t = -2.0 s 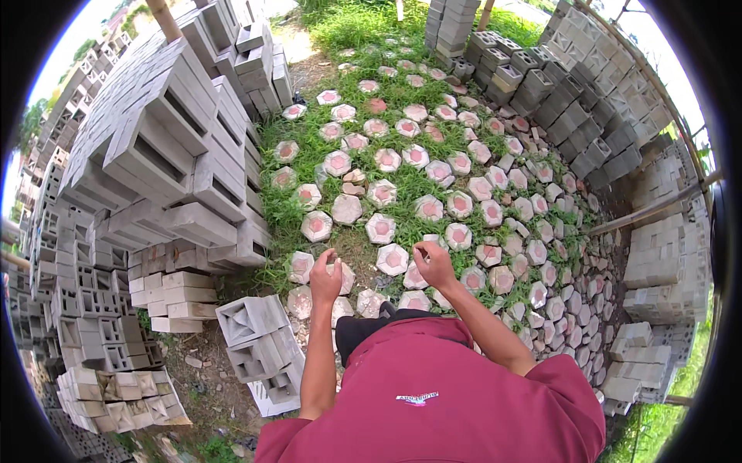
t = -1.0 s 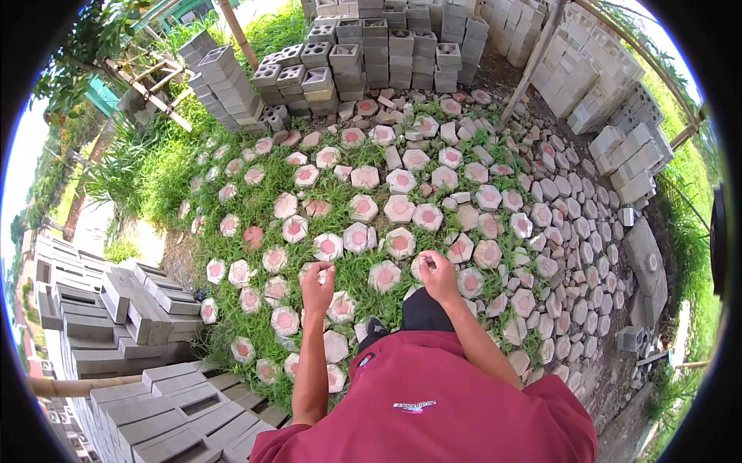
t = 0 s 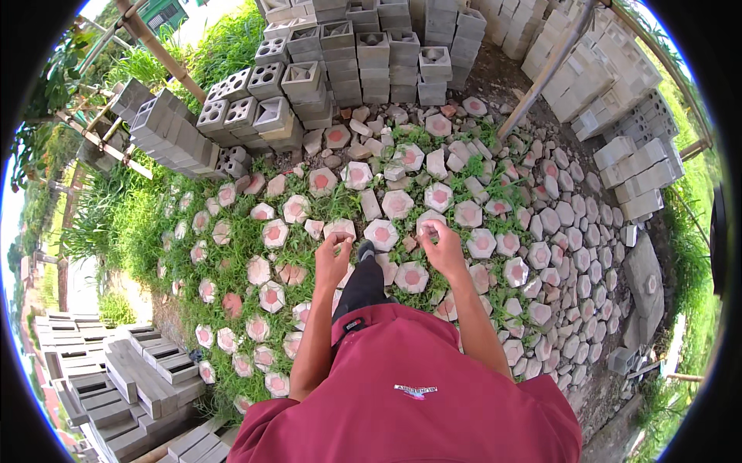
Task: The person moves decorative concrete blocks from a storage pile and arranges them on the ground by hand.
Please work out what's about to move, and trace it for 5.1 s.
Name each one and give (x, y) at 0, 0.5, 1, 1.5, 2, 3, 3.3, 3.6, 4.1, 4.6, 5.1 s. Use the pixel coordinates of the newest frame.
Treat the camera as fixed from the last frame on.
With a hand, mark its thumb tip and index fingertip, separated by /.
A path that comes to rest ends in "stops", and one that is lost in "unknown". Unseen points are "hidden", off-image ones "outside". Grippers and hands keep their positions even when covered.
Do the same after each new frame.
square concrete block with four-cell checker pattern: (372, 43) (372, 43) (372, 43) (372, 43) (372, 43) (373, 49) (375, 59) (376, 64) (364, 47) (344, 64) (312, 108)
left hand: (347, 239)/(348, 236) (360, 124)/(359, 125) (363, 109)/(364, 111) (377, 71)/(376, 74) (366, 52)/(356, 66) (367, 62)/(367, 64) (371, 75)/(371, 77) (375, 82)/(375, 85) (367, 65)/(360, 86) (366, 82)/(354, 96) (338, 117)/(331, 136)
right hand: (422, 231)/(425, 224) (413, 133)/(415, 129) (413, 105)/(418, 103) (405, 65)/(417, 73) (386, 51)/(398, 67) (382, 60)/(390, 65) (386, 72)/(394, 78) (391, 77)/(397, 81) (387, 52)/(386, 53) (365, 56)/(358, 62) (323, 94)/(313, 109)

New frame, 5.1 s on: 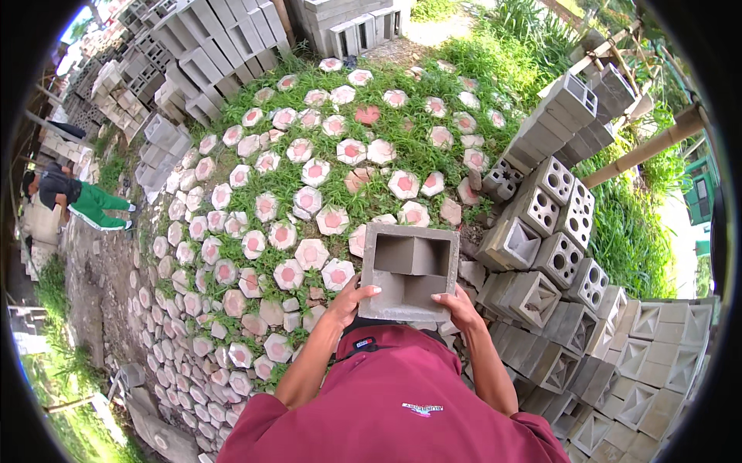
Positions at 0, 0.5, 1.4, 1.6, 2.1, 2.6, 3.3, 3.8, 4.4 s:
square concrete block with four-cell checker pattern: (408, 272) (326, 209) (221, 135) (204, 138) (154, 142) (133, 137) (124, 139) (114, 154) (118, 152)
left hand: (376, 292)/(378, 275) (309, 243)/(316, 238) (231, 158)/(229, 163) (213, 161)/(214, 163) (159, 160)/(162, 163) (136, 150)/(138, 153) (123, 151)/(126, 155) (112, 166)/(116, 168) (117, 163)/(120, 165)
right hand: (435, 299)/(435, 279) (372, 214)/(362, 197) (252, 120)/(250, 123) (229, 121)/(231, 125) (172, 127)/(176, 130) (148, 125)/(152, 128) (127, 127)/(139, 131) (117, 146)/(131, 144) (122, 147)/(131, 150)

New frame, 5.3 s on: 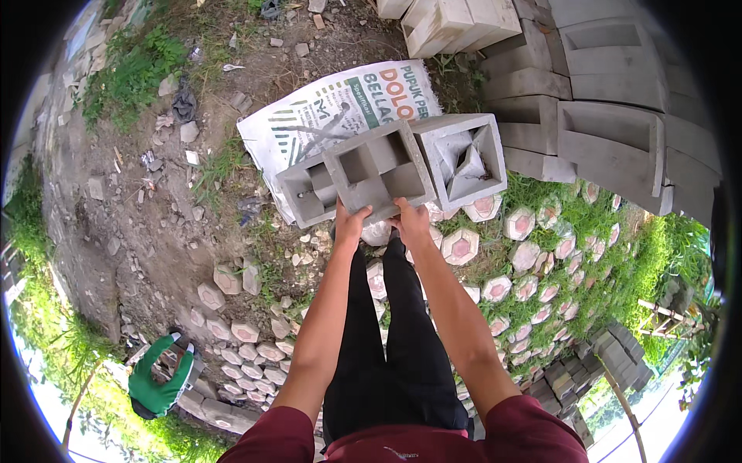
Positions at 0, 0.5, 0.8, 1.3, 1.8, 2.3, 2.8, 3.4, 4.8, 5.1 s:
left hand: (370, 207)/(352, 188) (370, 199)/(353, 181) (343, 202)/(324, 186) (379, 277)/(376, 285) (574, 383)/(572, 377) (557, 406)/(556, 402) (575, 404)/(573, 400) (566, 418)/(565, 415) (567, 422)/(566, 420) (560, 413)/(559, 411)
right hand: (396, 200)/(401, 195) (398, 190)/(397, 191) (400, 208)/(402, 212) (520, 324)/(502, 322) (536, 419)/(531, 414) (519, 436)/(515, 432) (541, 431)/(538, 429) (544, 437)/(541, 435) (543, 436)/(540, 435) (539, 428)/(535, 427)

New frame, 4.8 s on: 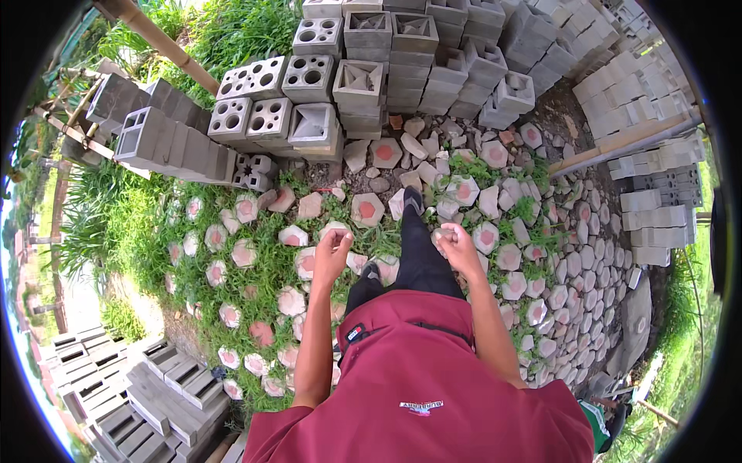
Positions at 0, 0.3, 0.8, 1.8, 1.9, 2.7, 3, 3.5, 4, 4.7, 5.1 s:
square concrete block with triangular pattern and debris: (359, 81) (359, 81) (359, 81) (358, 88) (361, 88) (370, 113) (352, 140) (375, 288) (427, 393) (409, 449) outside
left hand: (349, 235)/(350, 235) (355, 209)/(355, 212) (351, 109)/(332, 107) (336, 97)/(331, 96) (341, 98)/(335, 96) (368, 138)/(349, 142) (371, 174)/(344, 185) (412, 300)/(390, 316) (458, 373)/(450, 384) (431, 429)/(436, 430) (427, 452)/(433, 447)
right hand: (438, 234)/(442, 228) (424, 182)/(430, 178) (389, 106)/(405, 102) (371, 101)/(376, 93) (376, 101)/(381, 92) (404, 113)/(391, 102) (385, 124)/(368, 111) (386, 238)/(358, 245) (407, 362)/(387, 376) (378, 437)/(373, 442) (380, 454)/(373, 460)

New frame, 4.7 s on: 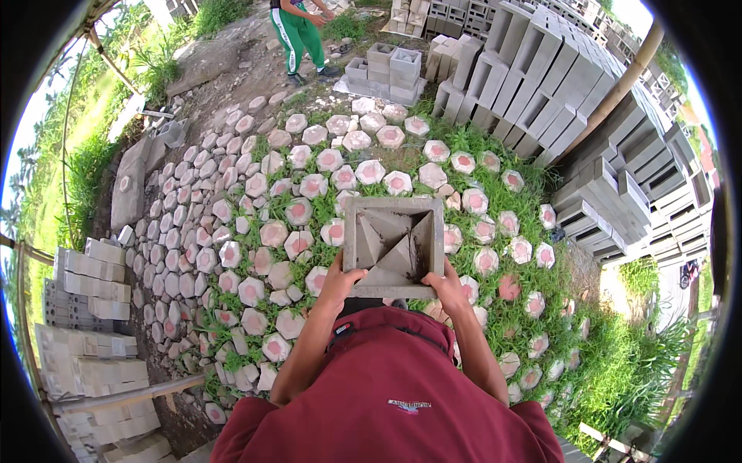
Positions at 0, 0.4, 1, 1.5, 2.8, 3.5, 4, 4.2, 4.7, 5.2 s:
square concrete block with triangular pattern and debris: (393, 247) (394, 203) (380, 126) (391, 95) (369, 46) (358, 31) (354, 14) (348, 15) (330, 14) (329, 9)
left hand: (363, 271)/(356, 249) (370, 226)/(361, 214) (359, 141)/(355, 140) (368, 110)/(361, 112) (352, 61)/(351, 62) (343, 44)/(342, 46) (342, 28)/(336, 30) (337, 26)/(331, 28) (316, 24)/(315, 26) (314, 16)/(316, 17)
right hand: (426, 277)/(431, 251) (427, 237)/(435, 210) (407, 157)/(417, 146) (415, 119)/(419, 115) (388, 59)/(393, 58) (375, 40)/(378, 42) (368, 19)/(372, 23) (361, 20)/(365, 24) (340, 21)/(346, 24) (333, 18)/(341, 20)

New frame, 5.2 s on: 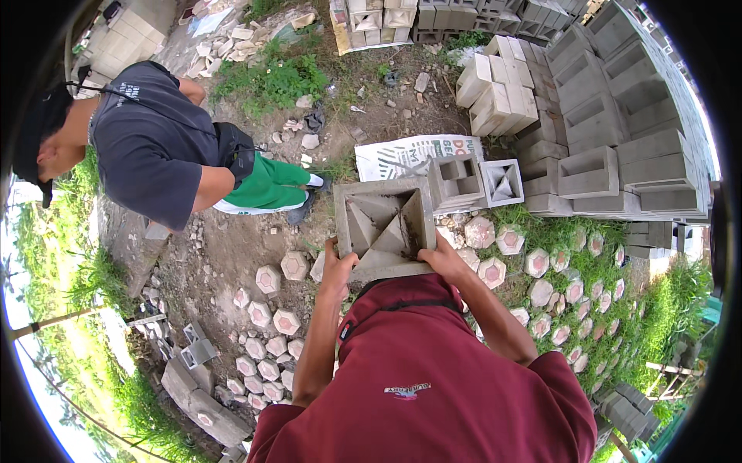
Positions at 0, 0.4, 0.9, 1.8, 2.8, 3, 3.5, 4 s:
square concrete block with triangular pattern and debris: (385, 227) (368, 157) (380, 125) (370, 158) (384, 164) (384, 164) hidden hidden
left hand: (355, 259)/(345, 238) (342, 180)/(332, 168) (351, 135)/(356, 132) (355, 149)/(364, 147) (361, 152)/(364, 153) (368, 138)/(367, 139) (410, 157)/(409, 160) (422, 264)/(420, 263)
right hand: (419, 255)/(418, 225) (400, 185)/(405, 160) (388, 155)/(410, 155) (361, 178)/(372, 185) (359, 172)/(357, 175) (363, 172)/(360, 175) (358, 212)/(354, 213) (379, 311)/(375, 303)

